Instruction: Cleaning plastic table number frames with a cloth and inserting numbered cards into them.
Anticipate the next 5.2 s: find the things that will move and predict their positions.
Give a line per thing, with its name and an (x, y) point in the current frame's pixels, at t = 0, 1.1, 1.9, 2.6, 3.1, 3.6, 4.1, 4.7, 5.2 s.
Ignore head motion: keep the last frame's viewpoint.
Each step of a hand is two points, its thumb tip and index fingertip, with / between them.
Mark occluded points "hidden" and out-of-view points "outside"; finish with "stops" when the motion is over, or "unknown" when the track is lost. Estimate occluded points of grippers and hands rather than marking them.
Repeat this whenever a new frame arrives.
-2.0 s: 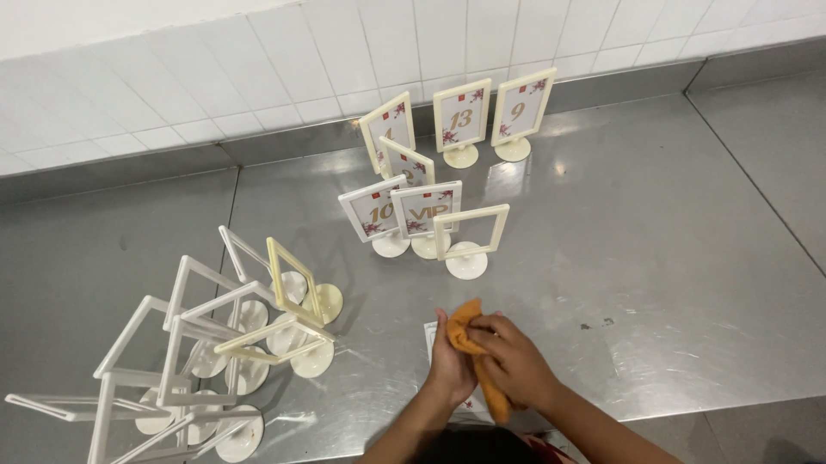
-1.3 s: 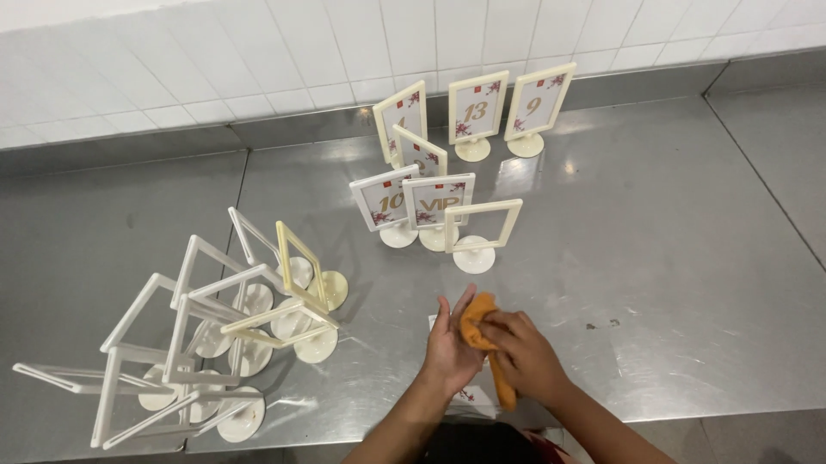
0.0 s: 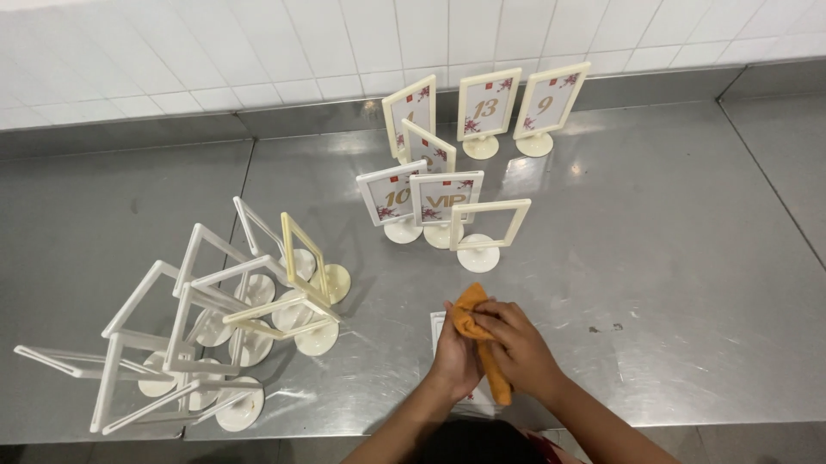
orange cloth: (479, 335) (571, 316) (576, 327) (569, 312) (494, 327) (508, 323) (507, 317) (485, 313) (491, 315)
left hand: (447, 302)/(495, 299) (458, 301)/(470, 286) (456, 305)/(472, 288) (435, 298)/(476, 288) (454, 300)/(497, 286) (448, 295)/(495, 285) (458, 301)/(500, 290) stops
right hand: (495, 341)/(473, 316) (550, 329)/(558, 300) (487, 367)/(480, 332) (564, 332)/(569, 306) (504, 370)/(484, 330) (513, 356)/(504, 316) (514, 348)/(505, 307) (497, 348)/(477, 307) (502, 347)/(481, 308)

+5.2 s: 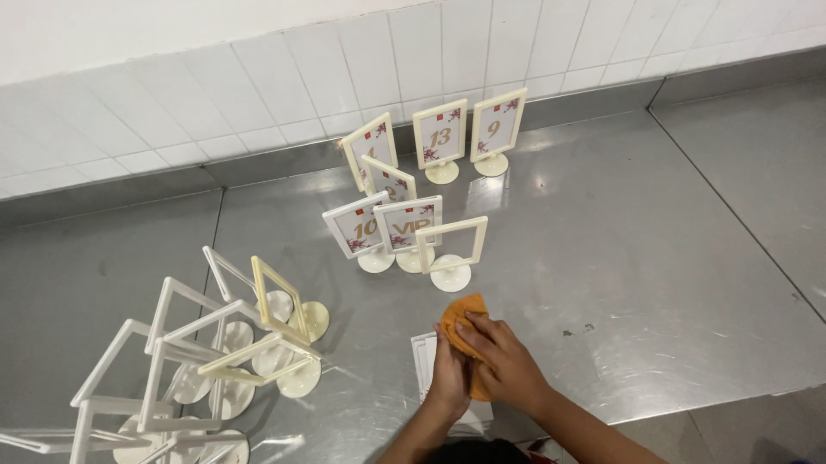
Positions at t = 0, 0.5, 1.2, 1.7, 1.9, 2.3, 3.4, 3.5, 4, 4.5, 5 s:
orange cloth: (466, 330) (464, 339) (467, 352) (461, 347) (505, 310) (522, 322) (527, 326) stops
clear plastic sheet: hidden hidden hidden hidden (458, 354) (452, 347) (493, 333) (504, 327) (527, 319) (544, 307) (546, 253)
empty cream plastic frame stand: (450, 251) (450, 251) (450, 251) (450, 251) (450, 251) (450, 251) (450, 251) (450, 251) (452, 251) (433, 275) (436, 296)
left hand: (435, 324)/(477, 311) (426, 321)/(467, 309) (419, 315)/(454, 298) (431, 320)/(474, 304) (447, 328)/(458, 303) (452, 330)/(463, 315) (463, 336)/(467, 337) (456, 330)/(460, 330) (429, 270)/(421, 258) (397, 291)/(400, 282) (402, 306)/(405, 298)
right hand: (482, 361)/(457, 325) (488, 371)/(458, 339) (496, 383)/(462, 355) (491, 374)/(457, 345) (517, 333)/(500, 302) (514, 328)/(513, 307) (520, 331)/(518, 326) (528, 329)/(525, 323) (552, 324)/(551, 322) (546, 301)/(548, 297) (546, 265)/(549, 259)

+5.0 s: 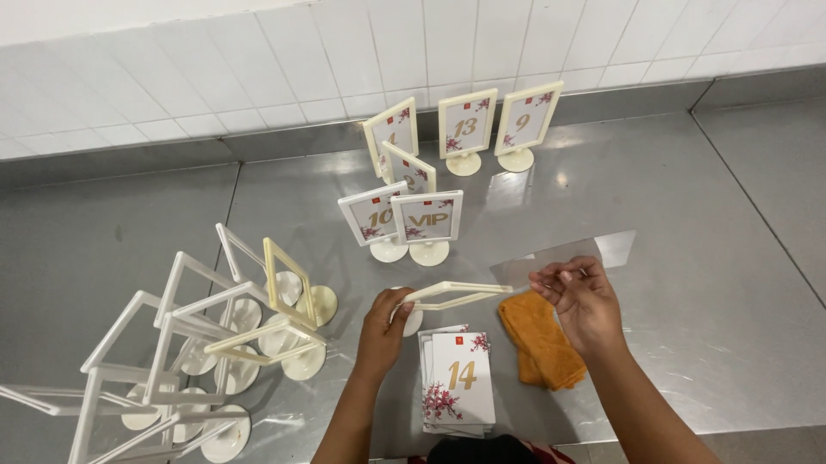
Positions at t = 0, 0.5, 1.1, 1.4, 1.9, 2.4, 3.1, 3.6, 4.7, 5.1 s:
clear plastic sheet: (565, 260) (550, 268) (504, 284) (490, 279) (482, 280) (471, 284) (468, 283) (510, 255) (474, 236) (474, 236)
empty cream plastic frame stand: (447, 299) (453, 300) (469, 296) (474, 293) (477, 285) (470, 288) (467, 285) (507, 257) (472, 242) (472, 242)
left hand: (410, 302)/(414, 294) (417, 304)/(420, 294) (432, 299)/(434, 293) (440, 296)/(443, 287) (451, 286)/(455, 282) (447, 292)/(448, 289) (440, 307)/(431, 293) (481, 293)/(462, 264) (452, 355)/(454, 322) (448, 340)/(440, 334)
right hand: (564, 273)/(568, 267) (558, 279)/(561, 274) (541, 284)/(542, 276) (535, 278)/(533, 272) (521, 273)/(524, 251) (488, 289)/(487, 285) (498, 306)/(501, 290) (517, 280)/(550, 256) (475, 357)/(478, 325) (484, 336)/(487, 331)

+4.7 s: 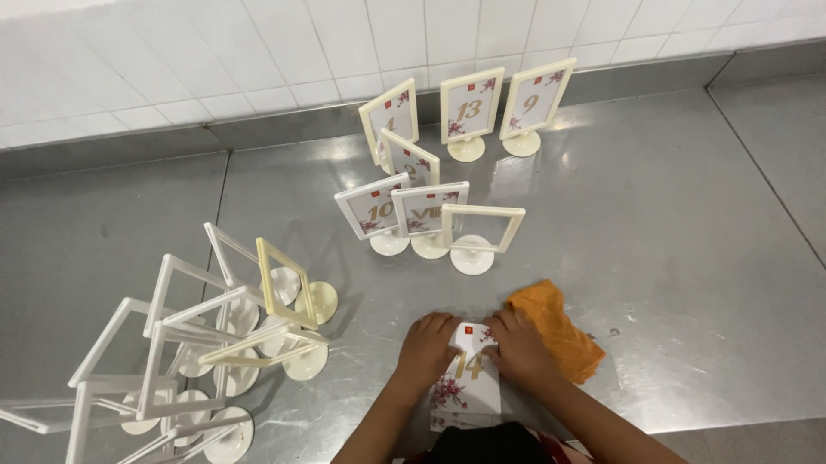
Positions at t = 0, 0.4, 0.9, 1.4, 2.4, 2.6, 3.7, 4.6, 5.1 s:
orange cloth: (558, 329) (558, 329) (546, 337) (535, 321) (493, 325) (478, 362) (500, 356) (476, 341) (489, 332)
number 14 card: (469, 366) (470, 366) (474, 346) (480, 337) (482, 349) (474, 334) (470, 329) (483, 338) (480, 338)
left hand: (458, 352)/(459, 318) (453, 336)/(444, 330) (459, 338)/(493, 332) (455, 323)/(494, 320) (456, 331)/(497, 321) (435, 325)/(483, 318) (441, 317)/(480, 307) (442, 322)/(486, 312) (456, 324)/(487, 316)
right hand: (482, 354)/(484, 320) (491, 332)/(493, 326) (520, 307)/(520, 300) (540, 324)/(541, 294) (506, 352)/(489, 319) (501, 380)/(473, 352) (516, 375)/(493, 347) (497, 359)/(473, 329) (505, 345)/(484, 313)

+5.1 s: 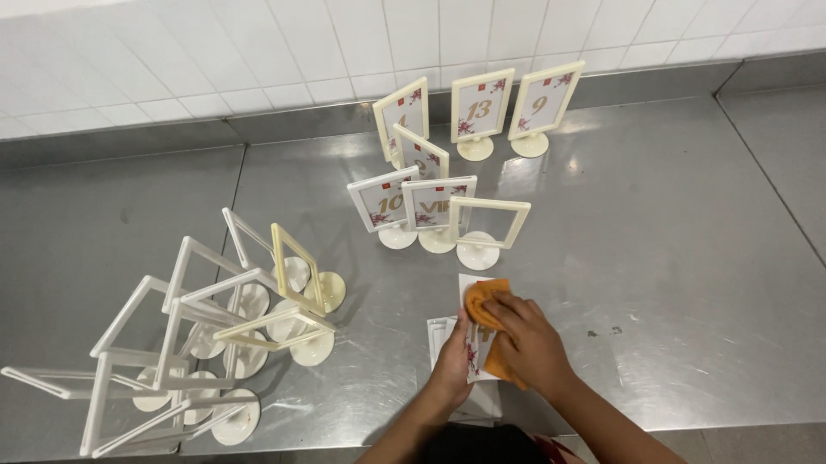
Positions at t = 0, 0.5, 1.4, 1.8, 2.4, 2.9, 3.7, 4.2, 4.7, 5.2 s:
orange cloth: (490, 320) (503, 331) (495, 336) (489, 334) (486, 313) (548, 310) (555, 324) (544, 313) (459, 339) (454, 315)
number 14 card: (481, 327) (471, 320) (456, 307) (459, 308) (475, 322) (479, 318) (460, 322) (440, 314) (467, 311) (466, 324)
left hand: (458, 313)/(489, 308) (447, 302)/(486, 298) (426, 300)/(466, 289) (429, 300)/(467, 290) (440, 305)/(486, 297) (470, 328)/(477, 313) (435, 308)/(473, 292) (395, 299)/(447, 277) (423, 297)/(474, 291) (431, 300)/(470, 287)
right hand: (506, 335)/(486, 303) (510, 337)/(491, 309) (507, 350)/(486, 319) (500, 347)/(477, 320) (502, 337)/(477, 306) (532, 337)/(530, 302) (473, 390)/(480, 361) (539, 330)/(531, 301) (479, 368)/(448, 342) (473, 339)/(446, 312)

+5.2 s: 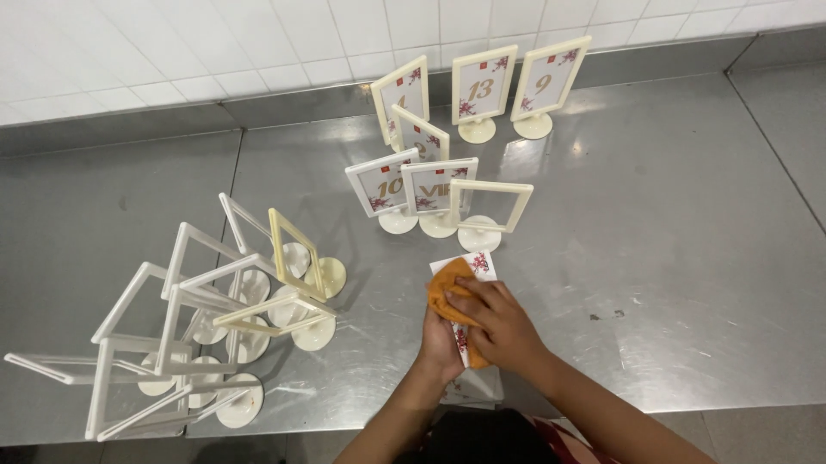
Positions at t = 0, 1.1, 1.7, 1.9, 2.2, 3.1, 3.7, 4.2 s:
orange cloth: (456, 299) (487, 314) (485, 324) (473, 349) (486, 333) (502, 302) (488, 300) (476, 327)
number 14 card: (467, 308) (459, 307) (455, 304) (451, 299) (456, 301) (484, 319) (484, 318) (473, 312)
left hand: (433, 285)/(471, 271) (426, 288)/(472, 278) (423, 287)/(465, 276) (415, 282)/(464, 272) (424, 287)/(468, 279) (450, 296)/(496, 293) (448, 298)/(492, 294) (437, 292)/(479, 289)
right hand: (475, 323)/(447, 296) (502, 332)/(481, 300) (501, 350)/(476, 316) (497, 371)/(463, 347) (503, 354)/(477, 322) (518, 320)/(499, 284) (506, 325)/(479, 293) (494, 349)/(466, 322)

